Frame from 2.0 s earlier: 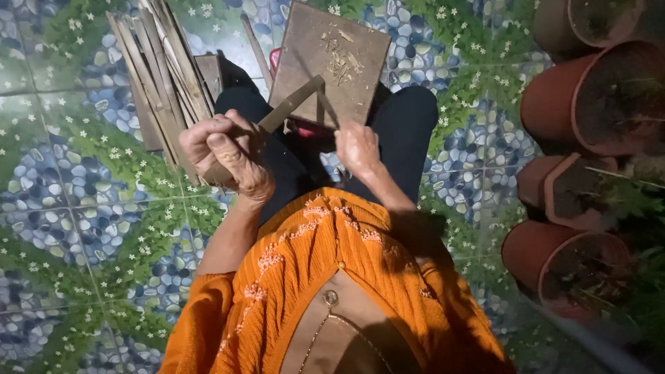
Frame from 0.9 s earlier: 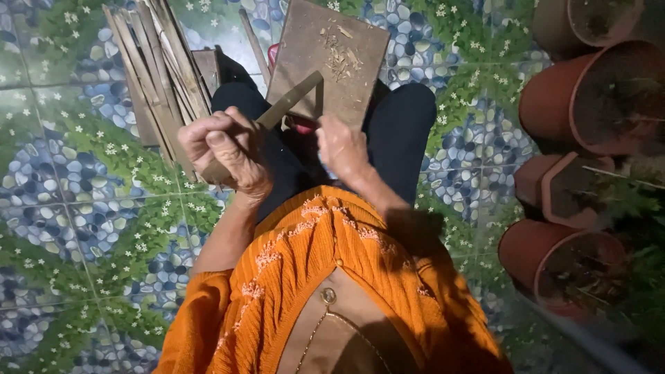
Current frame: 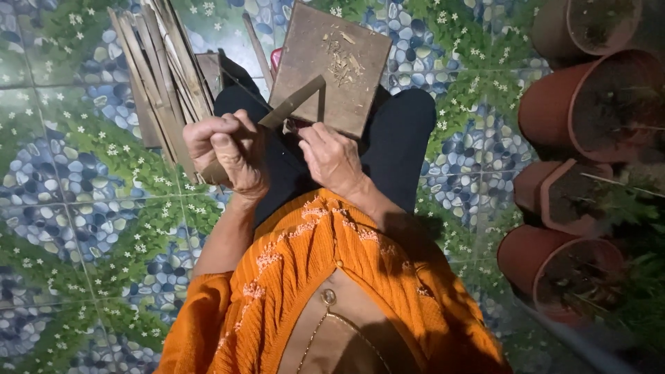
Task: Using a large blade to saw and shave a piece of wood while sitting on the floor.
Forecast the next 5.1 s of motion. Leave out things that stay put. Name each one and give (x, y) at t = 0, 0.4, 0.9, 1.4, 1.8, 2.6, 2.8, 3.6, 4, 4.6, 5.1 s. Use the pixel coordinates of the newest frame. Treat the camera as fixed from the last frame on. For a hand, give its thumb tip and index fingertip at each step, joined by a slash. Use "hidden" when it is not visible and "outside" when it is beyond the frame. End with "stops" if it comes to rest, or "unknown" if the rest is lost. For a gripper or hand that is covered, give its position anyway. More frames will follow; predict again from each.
flat bamboo strip: (266, 125) (268, 130) (286, 129) (286, 134) (281, 130) (286, 138) (287, 139) (281, 140) (276, 146) (288, 137) (290, 139)
large steel knife: (283, 122) (331, 92) (275, 102) (325, 84) (303, 96) (314, 115) (328, 86) (324, 83) (330, 96) (276, 115) (297, 120)
left hand: (215, 130)/(233, 127) (227, 137)/(243, 134) (278, 144)/(295, 146) (280, 150)/(298, 154) (258, 144)/(277, 141) (275, 166)/(293, 166) (274, 165)/(295, 165) (266, 165)/(292, 165) (259, 165)/(285, 162) (272, 164)/(296, 163) (277, 168)/(301, 167)
right hand: (300, 144)/(299, 135) (339, 123)/(345, 120) (313, 152)/(313, 140) (334, 126)/(339, 115) (318, 125)/(321, 121) (332, 134)/(336, 133) (341, 118)/(351, 121) (338, 117)/(342, 109) (327, 131)/(330, 130) (318, 154)/(314, 134) (319, 142)/(312, 134)

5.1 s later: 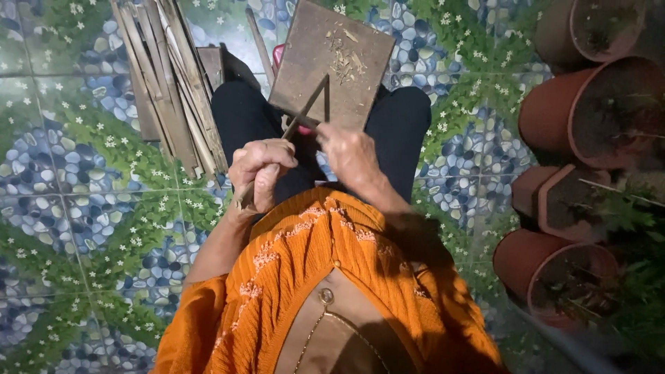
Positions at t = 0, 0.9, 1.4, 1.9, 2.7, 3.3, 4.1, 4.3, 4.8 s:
flat bamboo strip: (288, 135) (285, 138) (256, 125) stops
large steel knife: (296, 116) (311, 107) (283, 112) (327, 87) (326, 97) (287, 112) (273, 104) (292, 108) (320, 98)
left hand: (274, 164)/(298, 163) (273, 170)/(300, 171) (209, 135)/(231, 134) (200, 134)/(220, 133) (193, 134)/(207, 127) (193, 134)/(205, 124) (201, 130)/(220, 123) (204, 134)/(219, 127) (203, 132)/(218, 128)
right hand: (317, 139)/(311, 131) (334, 125)/(334, 119) (309, 135)/(304, 129) (349, 120)/(352, 126) (338, 139)/(341, 142) (310, 143)/(307, 133) (309, 141)/(305, 134) (315, 136)/(313, 129) (334, 143)/(333, 135)

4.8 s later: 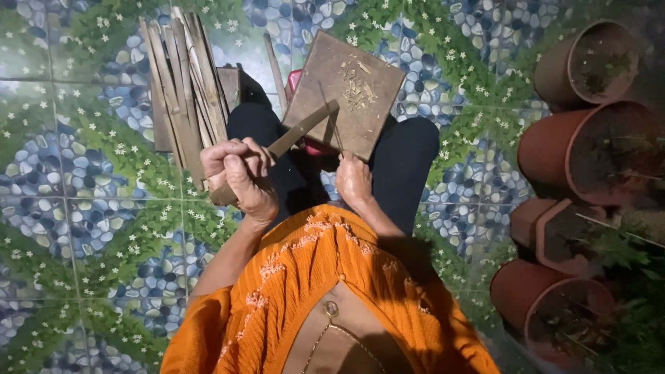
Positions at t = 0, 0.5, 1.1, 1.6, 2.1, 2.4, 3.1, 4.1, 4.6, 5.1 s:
flat bamboo strip: (276, 149) (278, 151) (283, 155) (281, 153) (283, 159) (286, 157) (292, 156) (302, 157) stops
large steel knife: (332, 123) (298, 132) (339, 122) (288, 132) (329, 122) (282, 134) (297, 143) (320, 126) (325, 122) (329, 121)
left hand: (230, 152)/(243, 149) (234, 157)/(249, 152) (241, 162)/(256, 159) (245, 158)/(261, 157) (256, 158)/(273, 157) (257, 162)/(273, 160) (274, 159)/(289, 158) (294, 167)/(312, 167) stops
right hand: (342, 166)/(342, 158) (318, 168)/(311, 161) (343, 155)/(347, 155) (316, 164)/(311, 153) (339, 152)/(341, 153) (316, 167)/(308, 157) (321, 167)/(314, 158) (335, 156)/(331, 150) (340, 160)/(337, 159) (344, 157)/(345, 158)

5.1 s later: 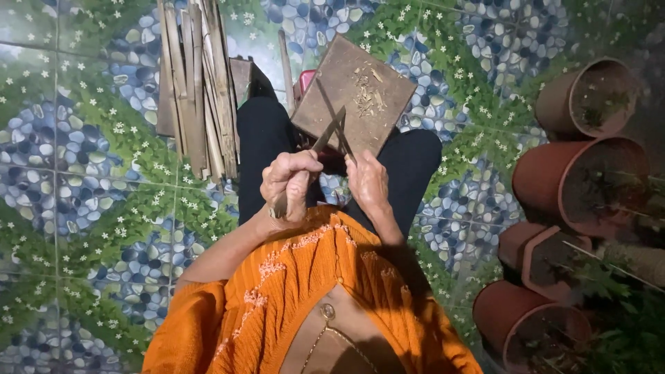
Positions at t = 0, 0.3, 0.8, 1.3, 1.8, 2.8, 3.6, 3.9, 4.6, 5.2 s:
flat bamboo strip: (312, 156) (311, 157) (310, 158) (306, 158) (273, 152) (275, 143) (277, 142) (283, 141) (290, 140) (308, 141)
large steel knife: (336, 123) (332, 123) (336, 126) (317, 133) (323, 128) (300, 127) (301, 122) (320, 116) (303, 131) (297, 116)
left hand: (301, 167)/(321, 169) (305, 168)/(322, 169) (302, 168)/(319, 169) (296, 167)/(312, 169) (255, 150)/(272, 148) (242, 147)/(255, 144) (250, 145)/(265, 144) (258, 148)/(274, 146) (262, 135)/(277, 136) (287, 143)/(301, 142)
right hand: (347, 160)/(348, 161) (343, 156)/(343, 161) (349, 160)/(351, 157) (334, 167)/(331, 160) (338, 164)/(339, 161) (321, 164)/(321, 156) (317, 158)/(313, 150) (332, 152)/(332, 149) (321, 162)/(319, 154) (323, 159)/(317, 148)

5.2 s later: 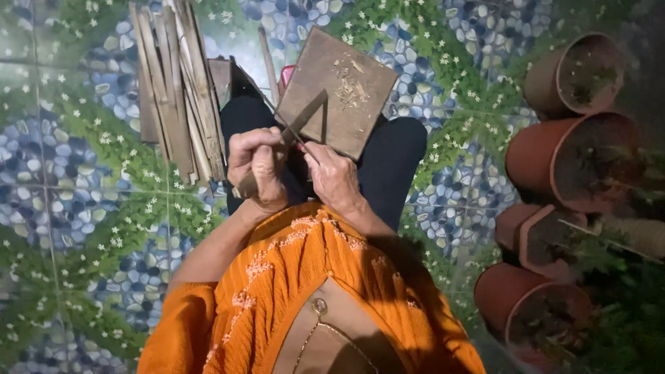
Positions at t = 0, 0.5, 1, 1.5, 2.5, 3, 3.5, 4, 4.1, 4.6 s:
flat bamboo strip: (285, 139) (296, 136) (290, 139) (287, 131) (273, 133) (280, 138) (290, 142) (294, 143) (294, 143) (291, 150)
large steel knife: (277, 114) (300, 130) (326, 124) (322, 116) (322, 111) (309, 133) (280, 115) (298, 122) (295, 117) (326, 105)
left hand: (262, 143)/(277, 140) (269, 140)/(282, 140) (270, 143)/(277, 143) (261, 132)/(270, 133) (231, 131)/(238, 133) (244, 141)/(251, 142) (274, 152)/(275, 121) (298, 160)/(300, 157) (300, 164)/(299, 161) (298, 171)/(292, 170)
right hand: (307, 156)/(300, 145) (315, 158)/(313, 152) (334, 162)/(337, 162) (335, 147)/(341, 156) (335, 147)/(336, 151) (326, 156)/(326, 157) (311, 155)/(309, 145) (315, 143)/(315, 137) (315, 147)/(314, 139) (330, 137)/(333, 142)

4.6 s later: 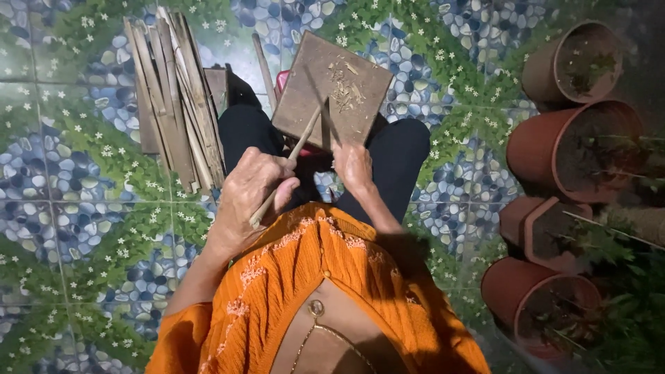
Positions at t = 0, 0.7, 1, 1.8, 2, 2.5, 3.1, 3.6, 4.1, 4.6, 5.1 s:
large steel knife: (324, 111) (332, 118) (299, 134) (324, 120) (277, 142) (333, 121) (310, 127) (301, 139) (335, 117) stops
left hand: (298, 181)/(293, 181) (297, 179)/(295, 180) (294, 182)/(296, 174) (276, 176)/(276, 184) (279, 178)/(279, 182) (280, 182)/(284, 182) (278, 183)/(282, 169) (281, 184)/(285, 176) (285, 186)/(287, 182) (288, 181)/(290, 180) (291, 181)/(290, 185)
right hand: (330, 142)/(333, 146) (340, 150)/(347, 160) (320, 163)/(316, 160) (333, 157)/(337, 168) (310, 174)/(308, 166) (344, 153)/(348, 164) (325, 161)/(329, 151) (321, 168)/(322, 157) (342, 155)/(346, 149) (347, 150)/(350, 139) (348, 154)/(350, 148)

